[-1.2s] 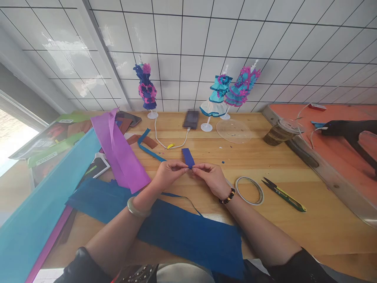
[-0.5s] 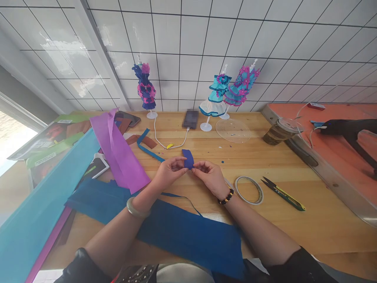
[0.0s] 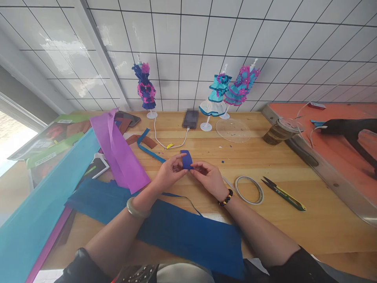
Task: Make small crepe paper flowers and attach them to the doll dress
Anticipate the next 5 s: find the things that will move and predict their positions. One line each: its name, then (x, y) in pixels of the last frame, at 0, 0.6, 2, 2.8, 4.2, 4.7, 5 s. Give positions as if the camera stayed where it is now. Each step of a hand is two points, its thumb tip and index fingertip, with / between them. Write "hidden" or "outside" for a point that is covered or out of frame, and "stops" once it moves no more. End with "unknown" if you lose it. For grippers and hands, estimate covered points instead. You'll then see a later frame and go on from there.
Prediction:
left hand: (188, 171)/(187, 154) (187, 169)/(190, 165) stops

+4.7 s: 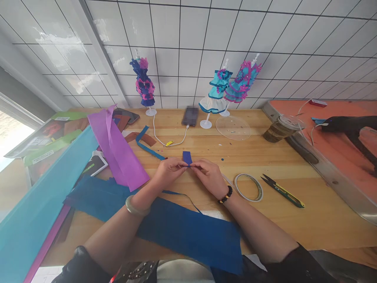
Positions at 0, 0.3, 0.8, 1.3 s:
left hand: (187, 167)/(189, 166) (187, 167)/(187, 165) (188, 168)/(188, 166) (188, 168)/(187, 157)

